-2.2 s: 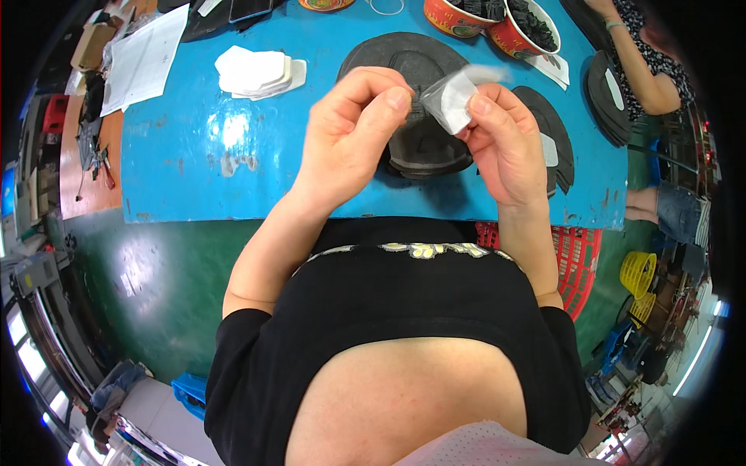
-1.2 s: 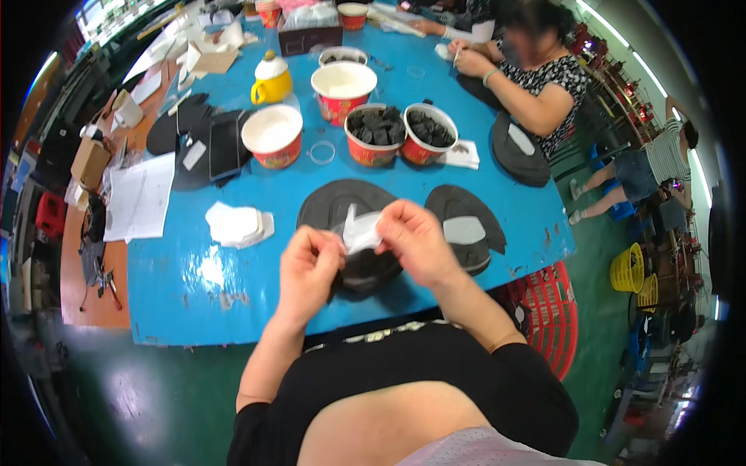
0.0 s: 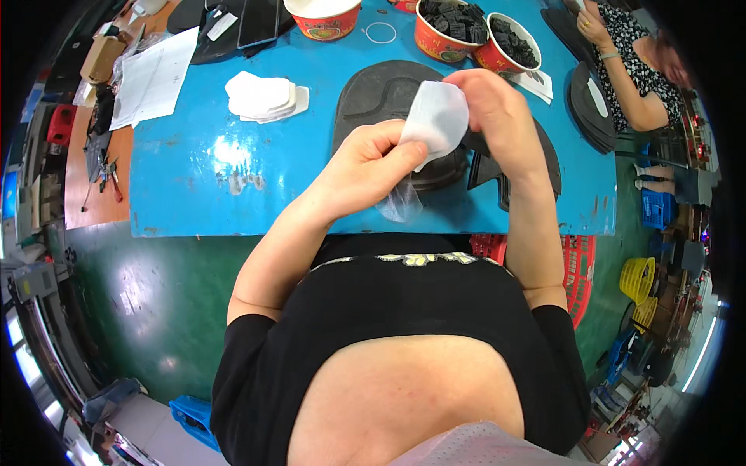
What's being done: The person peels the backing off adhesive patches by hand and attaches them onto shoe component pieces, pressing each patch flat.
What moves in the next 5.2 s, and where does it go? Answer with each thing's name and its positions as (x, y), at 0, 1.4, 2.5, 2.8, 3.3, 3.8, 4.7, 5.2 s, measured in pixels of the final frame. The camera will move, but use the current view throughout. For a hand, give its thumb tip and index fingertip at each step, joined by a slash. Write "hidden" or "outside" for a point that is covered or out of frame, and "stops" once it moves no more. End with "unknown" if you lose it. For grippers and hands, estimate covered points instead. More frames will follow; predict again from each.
white adhesive patch: (436, 120) (414, 123) (410, 122) (411, 125) (418, 124) (519, 158) stops
black shoe upper piece: (390, 103) (390, 103) (390, 103) (406, 119) (420, 111) (516, 152) stops
left hand: (424, 145)/(437, 144) (371, 127)/(359, 128) (375, 144)/(386, 115) (379, 168)/(384, 146) (357, 163)/(356, 151) (294, 141)/(288, 123) (312, 3)/outside (275, 109)/(268, 99)
right hand: (460, 85)/(450, 90) (454, 117)/(462, 114) (416, 149)/(422, 96) (448, 122)/(468, 106) (478, 120)/(486, 112) (553, 152)/(556, 150) (542, 149)/(541, 140) (523, 141)/(523, 133)

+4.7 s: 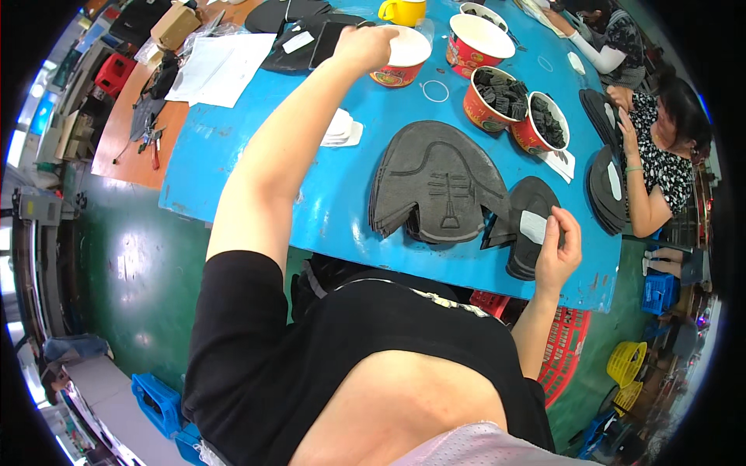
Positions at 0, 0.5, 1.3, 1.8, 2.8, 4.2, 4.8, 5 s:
white adhesive patch: (337, 126) (329, 104) (476, 167) (470, 180) (493, 170) (490, 178) (472, 180) (471, 180)
left hand: (387, 43)/(390, 38) (332, 131)/(328, 120) (412, 155)/(409, 144) (412, 172)/(412, 161) (458, 203)/(470, 168) (455, 189)/(460, 179) (459, 184)/(466, 179) (455, 179)/(462, 177)
right hand: (556, 219)/(557, 211) (541, 210)/(542, 203) (465, 198)/(460, 177) (486, 193)/(481, 181) (477, 178)/(488, 171) (472, 188)/(483, 187) (473, 191)/(488, 181) (475, 191)/(492, 181)

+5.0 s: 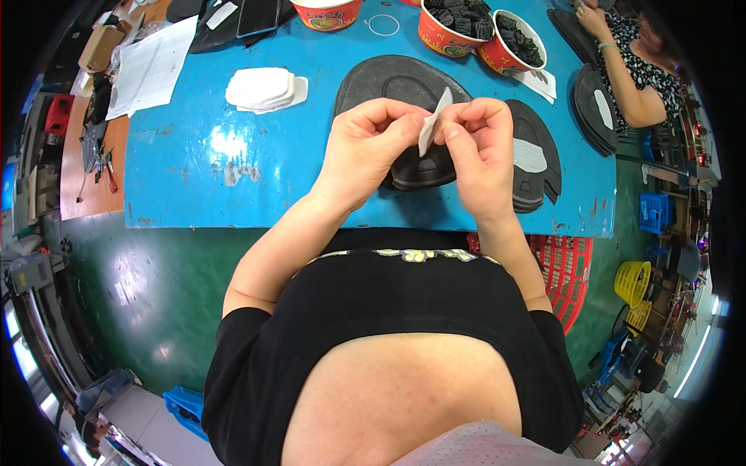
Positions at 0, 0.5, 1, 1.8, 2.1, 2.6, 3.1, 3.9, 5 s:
white adhesive patch: (435, 119) (437, 111) (440, 110) (433, 121) (435, 110) (447, 120) (488, 114) (418, 153) (411, 122)
white adhesive patch: hidden hidden hidden hidden hidden (401, 112) (345, 195) (354, 229) hidden
left hand: (417, 120)/(426, 115) (422, 132)/(428, 124) (426, 131)/(431, 125) (420, 126)/(425, 121) (420, 120)/(423, 118) (366, 100)/(373, 102) (354, 135)/(361, 98) (395, 151)/(389, 155) (387, 149)/(392, 122)
right hand: (444, 129)/(462, 114) (439, 128)/(461, 113) (443, 128)/(464, 114) (444, 126)/(460, 118) (435, 127)/(444, 123) (481, 122)/(480, 125) (515, 117)/(516, 114) (445, 138)/(447, 135) (409, 168)/(430, 104)

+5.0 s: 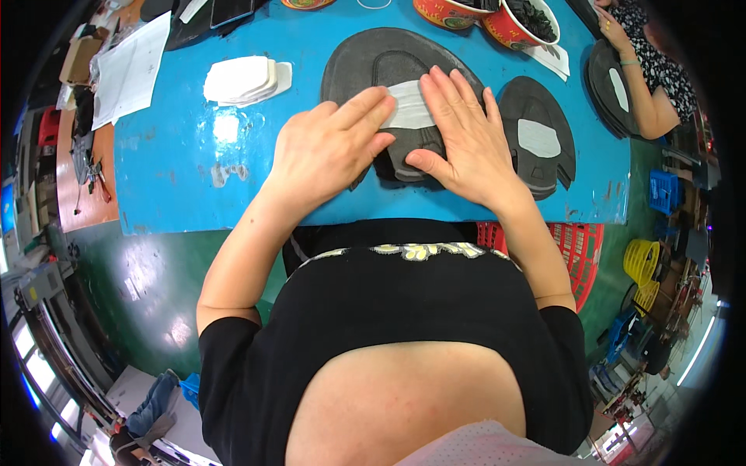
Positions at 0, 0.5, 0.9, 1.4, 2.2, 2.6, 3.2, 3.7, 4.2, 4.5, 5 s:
white adhesive patch: (408, 105) (406, 109) (406, 109) (406, 109) (544, 114) (527, 132) (548, 143) stops
black shoe upper piece: (400, 93) (400, 93) (400, 93) (404, 101) (537, 105) (520, 124) (550, 137) stops
white adhesive patch: hidden hidden hidden (301, 192) (305, 183) (345, 158) (423, 145) (401, 128) (401, 127) (419, 65) (425, 101)
left hand: (383, 137)/(386, 106) (357, 137)/(368, 104) (361, 157)/(368, 122) (282, 143)/(293, 134) (289, 178)/(289, 125) (316, 152)/(298, 95) (405, 129)/(406, 79) (373, 123)/(369, 77) (367, 121)/(370, 82) (405, 134)/(415, 95) (424, 134)/(420, 88)
right hand: (408, 156)/(429, 83) (392, 201)/(378, 131) (425, 132)/(451, 80) (440, 102)/(469, 72) (574, 116)/(567, 108) (557, 130)/(560, 123) (447, 143)/(438, 118) (439, 128)/(436, 114) (436, 121)/(435, 109) (435, 94)/(453, 84) (434, 94)/(452, 92)

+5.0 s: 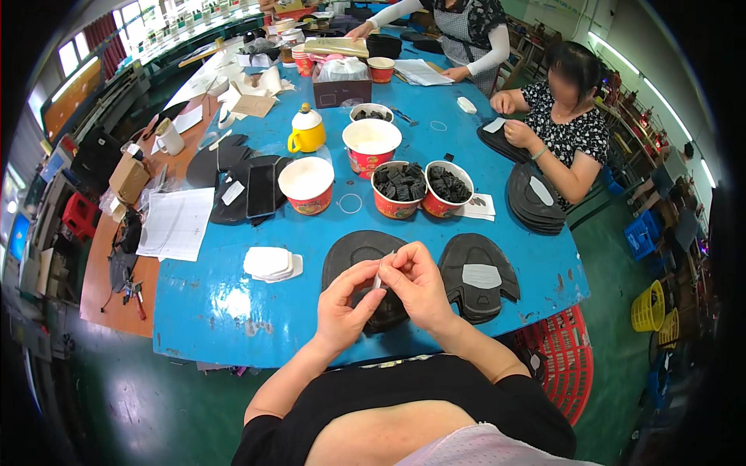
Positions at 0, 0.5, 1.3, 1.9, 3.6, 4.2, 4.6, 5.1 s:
white adhesive patch: (381, 274) (382, 283) (383, 279) (382, 289) stops
left hand: (384, 294)/(377, 267) (376, 286)/(377, 276) (373, 268)/(379, 260) (374, 281)/(378, 274) (376, 284)/(380, 278) (377, 285)/(382, 279) (374, 282)/(380, 278) (371, 280)/(377, 276)
right hand: (385, 269)/(396, 265) (387, 279)/(394, 272) (394, 265)/(403, 259) (386, 278)/(398, 265) (385, 283)/(397, 274) stops

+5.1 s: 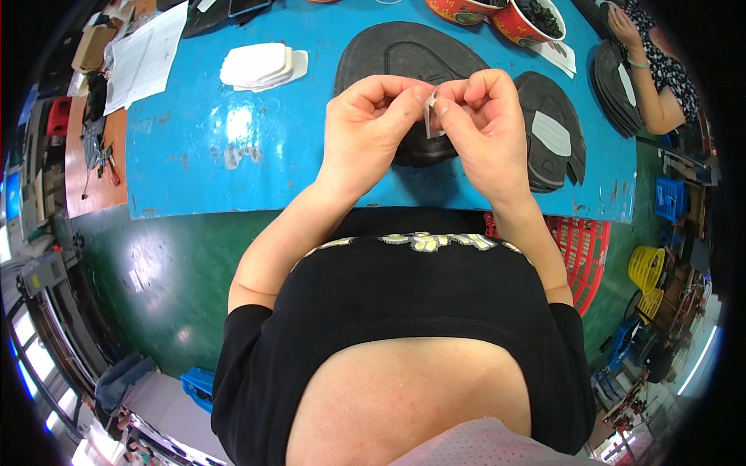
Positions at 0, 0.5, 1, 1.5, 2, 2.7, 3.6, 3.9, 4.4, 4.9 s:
white adhesive patch: (432, 116) (436, 102) (442, 88) (532, 108) (496, 139) (442, 107) (472, 98) (444, 76) (427, 152) (427, 91)
clear backing film: hidden (424, 106) (436, 104) (378, 101) hidden hidden hidden (394, 206) hidden hidden
left hand: (418, 92)/(426, 88) (416, 94)/(414, 94) (424, 105)/(426, 102) (326, 84)/(327, 81) (476, 119)/(482, 72) (445, 126)/(425, 127) (421, 136)/(415, 112) (451, 143)/(458, 112) (415, 158)/(415, 168) (412, 94)/(378, 107)
right hand: (439, 104)/(464, 93) (450, 108)/(477, 97) (440, 109)/(441, 110) (563, 116)/(553, 117) (532, 138)/(532, 124) (476, 111)/(479, 107) (504, 77)/(493, 75) (437, 115)/(452, 102) (457, 135)/(459, 141) (452, 81)/(464, 85)

